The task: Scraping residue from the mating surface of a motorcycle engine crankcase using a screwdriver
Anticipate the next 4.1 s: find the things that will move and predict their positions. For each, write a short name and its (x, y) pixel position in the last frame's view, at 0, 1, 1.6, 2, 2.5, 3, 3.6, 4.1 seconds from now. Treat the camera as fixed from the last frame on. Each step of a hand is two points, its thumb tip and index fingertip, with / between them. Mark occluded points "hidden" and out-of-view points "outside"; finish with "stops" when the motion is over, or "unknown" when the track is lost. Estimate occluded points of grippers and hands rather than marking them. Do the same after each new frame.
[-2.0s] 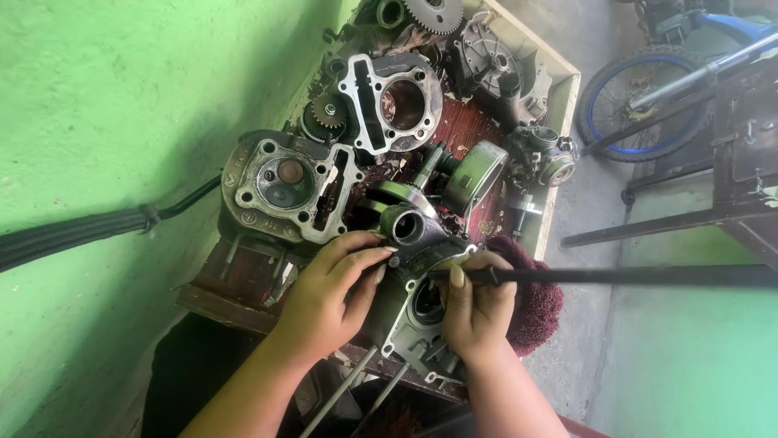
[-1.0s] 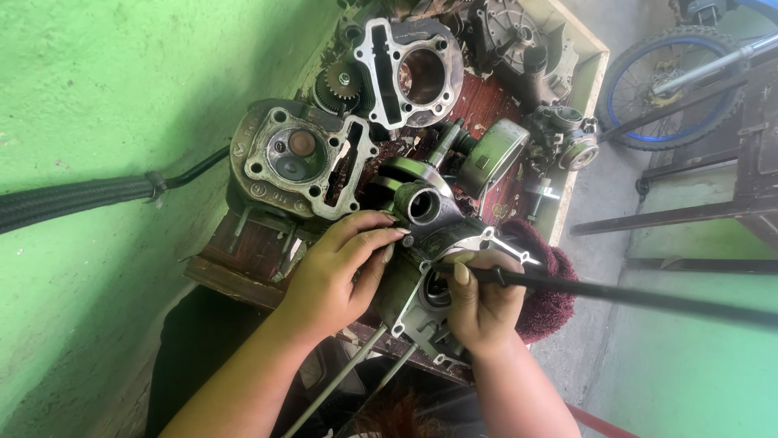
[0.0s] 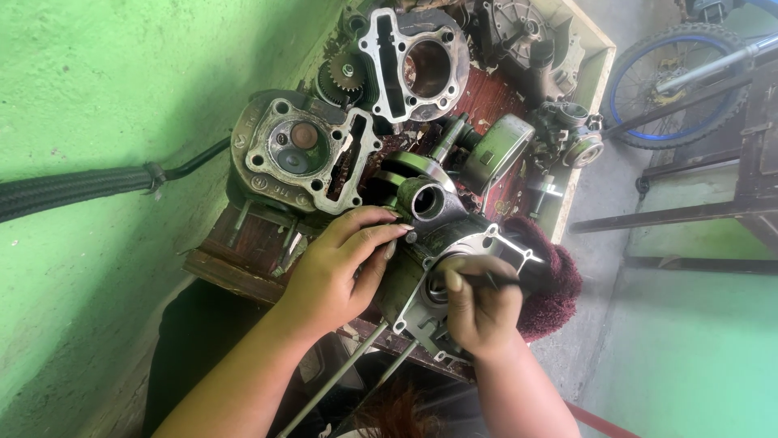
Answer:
long black flathead screwdriver: (523, 283) (515, 281) (555, 285) (524, 276) (529, 267) (559, 266) (595, 291) (604, 241)
right hand: (450, 278)/(453, 266) (450, 276)/(445, 264) (457, 273)/(462, 261) (449, 270)/(445, 255) (461, 267)/(460, 256) (461, 265)/(454, 261) (472, 261)/(482, 251) (506, 257)/(504, 246)

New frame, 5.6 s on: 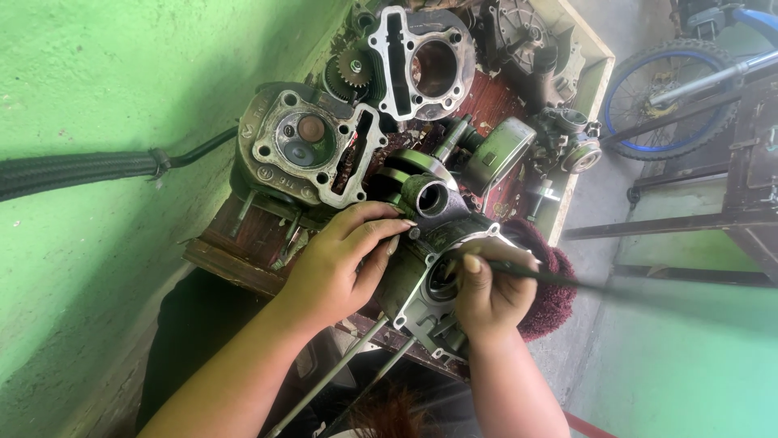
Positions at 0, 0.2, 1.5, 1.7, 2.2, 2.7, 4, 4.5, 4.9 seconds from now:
long black flathead screwdriver: (590, 287) (590, 284) (596, 314) (591, 280) (609, 259) (625, 266) (627, 310) (608, 277) (612, 316)
left hand: (394, 237)/(407, 223) (395, 239)/(408, 224) (395, 239)/(408, 224) (392, 240)/(408, 226) (402, 243)/(394, 211) outside (398, 238)/(408, 225) (391, 237)/(409, 226) (392, 237)/(410, 226)
right hand: (470, 255)/(478, 254) (465, 254)/(471, 250) (457, 270)/(463, 260) (460, 265)/(465, 259) (505, 253)/(508, 254) (493, 274)/(492, 277) (525, 287)/(481, 262) (493, 262)/(469, 247) (493, 271)/(470, 254)

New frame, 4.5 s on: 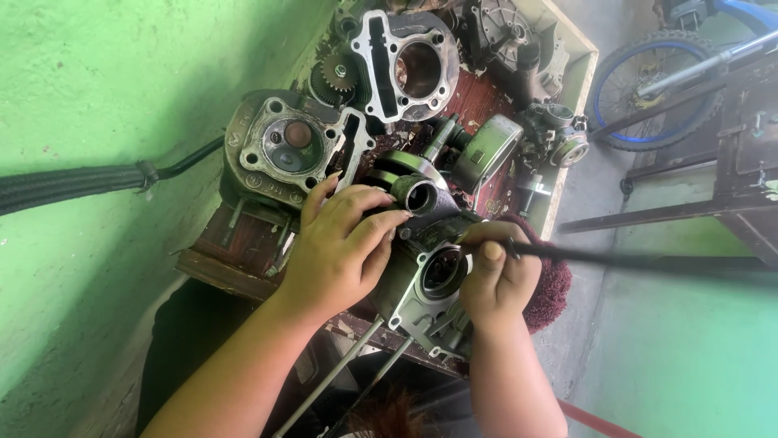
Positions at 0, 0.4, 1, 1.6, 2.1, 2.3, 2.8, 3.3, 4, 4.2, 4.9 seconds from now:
long black flathead screwdriver: (608, 262) (612, 300) (574, 255) (577, 252) (520, 266) (577, 245) (581, 274) (584, 275) (581, 277) (573, 261) (542, 266)
right hand: (493, 249)/(469, 236) (492, 258)/(469, 242) (479, 262)/(447, 258) (463, 268)/(440, 270) (460, 274)/(436, 276) (458, 272)/(436, 274) (482, 264)/(454, 257) (488, 265)/(456, 257) (491, 269)/(458, 258) (471, 272)/(446, 271) (441, 286)/(424, 290)

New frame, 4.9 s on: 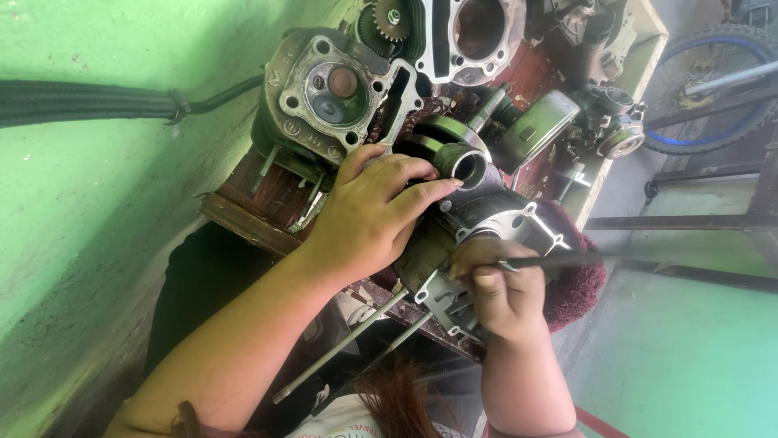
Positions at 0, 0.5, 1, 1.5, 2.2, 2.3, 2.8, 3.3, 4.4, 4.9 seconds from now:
long black flathead screwdriver: (590, 258) (591, 256) (577, 289) (574, 264) (572, 275) (572, 281) (571, 285) (568, 294) (577, 291) (574, 268)
right hand: (476, 270)/(453, 271) (487, 267)/(464, 268) (452, 295)/(437, 291) (459, 289)/(443, 288) (452, 294)/(440, 289) (459, 292)/(445, 287) (451, 297)/(439, 293) (449, 304)/(434, 296) (472, 293)/(452, 288) (457, 293)/(440, 291)

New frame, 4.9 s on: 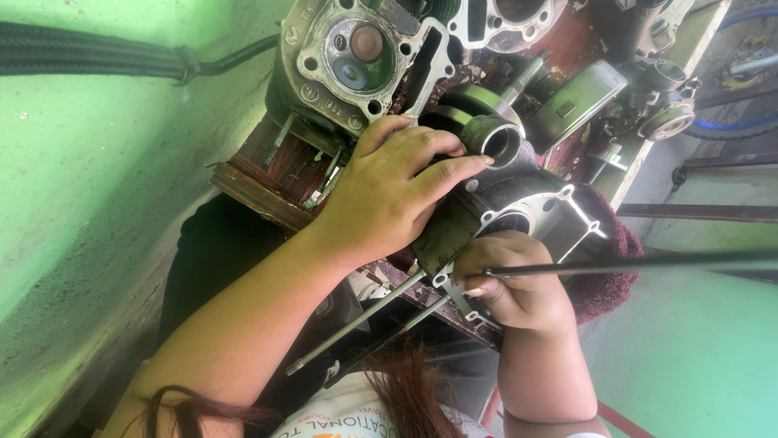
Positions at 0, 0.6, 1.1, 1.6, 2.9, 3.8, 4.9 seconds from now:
long black flathead screwdriver: (614, 265) (606, 274) (604, 284) (608, 288) (606, 281) (677, 265) (682, 281)
right hand: (480, 284)/(459, 280) (473, 294)/(454, 289) (476, 287)/(458, 278) (489, 279)/(471, 272) (486, 286)/(464, 281) (587, 231)/(550, 213) (562, 236)/(528, 219)

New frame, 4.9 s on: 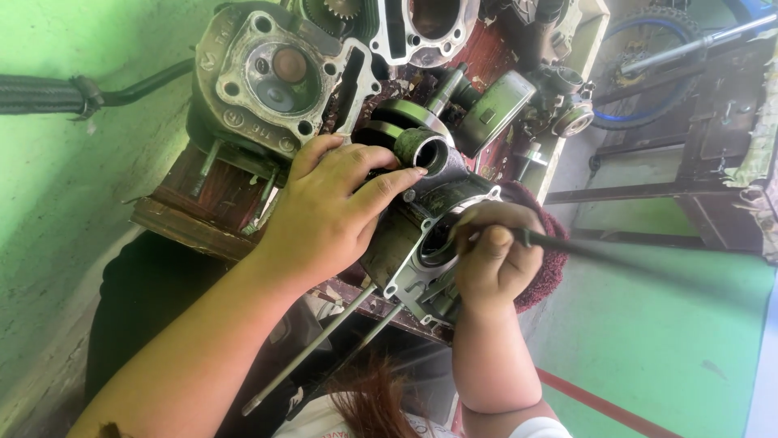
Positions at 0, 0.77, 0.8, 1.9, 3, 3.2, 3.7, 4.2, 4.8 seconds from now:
long black flathead screwdriver: (608, 262) (626, 229) (628, 228) (655, 307) (671, 231) (671, 229) (667, 242) stops
right hand: (504, 233)/(473, 219) (528, 215)/(497, 207) (536, 211)/(504, 205) (521, 219)/(497, 212) (551, 204)/(517, 206) (553, 205)/(526, 204) (567, 211)/(531, 206) (556, 210)/(523, 205) (555, 213)/(518, 208)

